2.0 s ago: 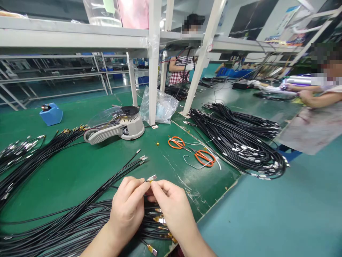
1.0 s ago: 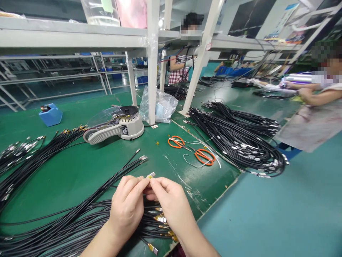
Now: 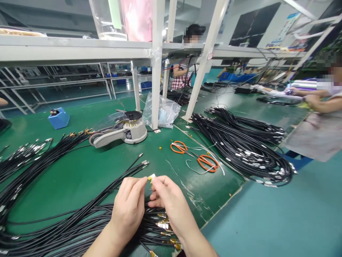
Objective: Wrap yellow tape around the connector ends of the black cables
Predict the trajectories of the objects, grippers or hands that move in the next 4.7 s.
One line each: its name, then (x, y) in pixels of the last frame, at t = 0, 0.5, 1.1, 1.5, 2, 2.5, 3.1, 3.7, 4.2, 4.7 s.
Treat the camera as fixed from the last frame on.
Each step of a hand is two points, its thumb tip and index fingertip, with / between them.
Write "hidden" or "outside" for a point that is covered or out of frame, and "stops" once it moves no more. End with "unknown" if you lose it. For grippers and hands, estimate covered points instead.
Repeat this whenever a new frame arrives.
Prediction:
black cable with metal connector: (152, 177) (152, 180) (152, 179) (153, 181) (154, 191) (159, 190) (171, 203) hidden hidden hidden
black cable with metal connector: hidden hidden hidden hidden hidden hidden hidden (156, 179) (156, 172) hidden
piece of yellow tape: (150, 179) (150, 182) (150, 181) (151, 182) (151, 195) (157, 192) hidden hidden hidden hidden
left hand: (143, 185)/(149, 179) (145, 183)/(148, 188) (150, 182)/(149, 190) (152, 183)/(150, 192) (153, 193)/(150, 206) (156, 194)/(152, 204) (167, 201)/(168, 212) (152, 181)/(157, 181) (148, 172)/(151, 176) unknown
right hand: (153, 177)/(152, 184) (152, 183)/(149, 187) (152, 183)/(149, 187) (153, 183)/(150, 187) (152, 191)/(153, 195) (162, 189)/(159, 191) (173, 199)/(174, 208) (177, 186)/(181, 196) (145, 114)/(146, 116) (144, 98)/(142, 101)

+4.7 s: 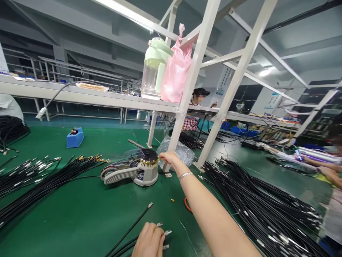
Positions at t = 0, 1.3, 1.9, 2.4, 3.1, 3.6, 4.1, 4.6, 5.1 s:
black cable with metal connector: hidden (173, 240) (173, 240) (173, 238) (171, 234) (173, 241) (173, 242) (174, 242) outside
piece of yellow tape: hidden (173, 248) (173, 250) (172, 249) (170, 238) (171, 246) (171, 246) (172, 246) outside
right hand: (165, 142)/(162, 143) outside/(173, 248) outside/(171, 247) outside/(171, 244) (172, 242)/(168, 250) (174, 248)/(170, 255) (174, 251)/outside (175, 249)/outside outside

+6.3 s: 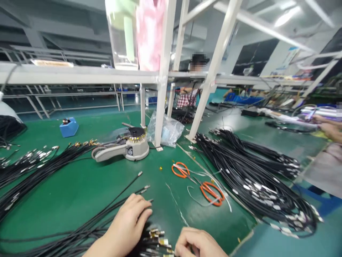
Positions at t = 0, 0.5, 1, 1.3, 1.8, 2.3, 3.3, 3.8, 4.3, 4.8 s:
black cable with metal connector: (150, 201) (152, 197) (148, 191) (145, 187) (145, 191) (145, 193) (146, 192) (146, 195) (148, 196) (149, 202)
piece of yellow tape: hidden hidden hidden (154, 185) (147, 200) (146, 201) (145, 200) (143, 195) (145, 198) (147, 203)
left hand: (150, 211)/(154, 216) (147, 195)/(147, 201) unknown
right hand: (176, 239)/(178, 254) (148, 127)/(149, 128) (147, 117)/(148, 118) (159, 185)/(155, 180) (146, 223)/(148, 203) (142, 228)/(146, 204) (141, 225)/(146, 203) (153, 197)/(146, 204) (144, 201)/(143, 207) (146, 204)/(144, 209)

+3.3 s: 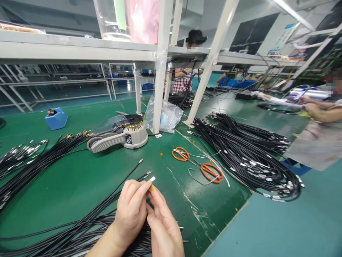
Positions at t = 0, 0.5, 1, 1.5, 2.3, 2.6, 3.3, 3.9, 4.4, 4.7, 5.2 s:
black cable with metal connector: (152, 180) (151, 182) (153, 184) (156, 189) (157, 188) (158, 188) (159, 194) (163, 194) (169, 209) hidden hidden
piece of yellow tape: (152, 188) (149, 182) (151, 186) (153, 190) (154, 190) (156, 189) (156, 195) (161, 196) hidden hidden hidden
left hand: (144, 190)/(153, 182) (142, 186)/(149, 183) (145, 186)/(150, 183) (149, 188)/(153, 193) (149, 193)/(153, 197) (151, 193)/(154, 199) (155, 197)/(154, 208) (156, 198)/(157, 204) (164, 208)/(165, 219) (160, 209)/(158, 219) (144, 176)/(145, 182)
right hand: (150, 211)/(152, 190) (160, 184)/(152, 191) (151, 188)/(149, 195) (153, 191)/(151, 196) (155, 193)/(154, 197) (156, 192)/(155, 195) (157, 195)/(159, 197) (167, 192)/(168, 197) (170, 208)/(170, 214) (178, 222)/(182, 235) (151, 121)/(151, 122)

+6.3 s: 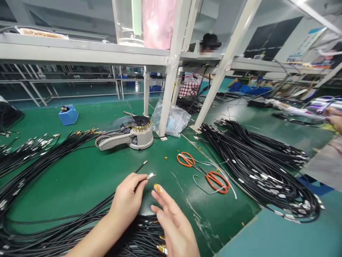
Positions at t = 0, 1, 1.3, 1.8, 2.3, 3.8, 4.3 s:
black cable with metal connector: (150, 176) (151, 189) (151, 189) (151, 189) (150, 187) (152, 193) (153, 193)
piece of yellow tape: (158, 188) (152, 197) (152, 198) (152, 197) (150, 193) (150, 196) (150, 196)
left hand: (145, 180)/(149, 179) (140, 201)/(151, 198) (140, 200)/(152, 197) (141, 199)/(152, 193) (143, 196)/(148, 187) (151, 196)/(146, 208) (151, 195)/(146, 209)
right hand: (162, 209)/(159, 191) (148, 225)/(153, 198) (148, 226)/(153, 199) (149, 223)/(153, 198) (152, 218)/(151, 195) (153, 199)/(152, 207) (153, 200)/(152, 209)

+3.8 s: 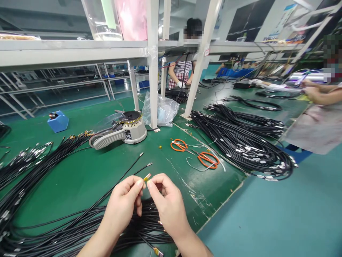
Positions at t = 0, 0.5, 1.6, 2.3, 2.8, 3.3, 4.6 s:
black cable with metal connector: (148, 176) (148, 176) (150, 198) (164, 199) hidden hidden hidden
black cable with metal connector: (148, 165) (148, 165) (148, 165) (148, 165) (149, 163) (152, 165) (151, 172)
piece of yellow tape: (146, 179) (146, 179) (146, 201) hidden hidden hidden hidden
left hand: (146, 178)/(144, 190) (146, 177)/(144, 191) (144, 200)/(140, 214) (164, 196)/(161, 213) (150, 171)/(152, 171) (144, 169)/(150, 170) (144, 181)/(152, 180)
right hand: (149, 181)/(149, 188) (149, 181)/(148, 189) (146, 198)/(146, 199) (164, 194)/(168, 202) (162, 145)/(164, 151) (140, 108)/(141, 109) (158, 198)/(154, 180)

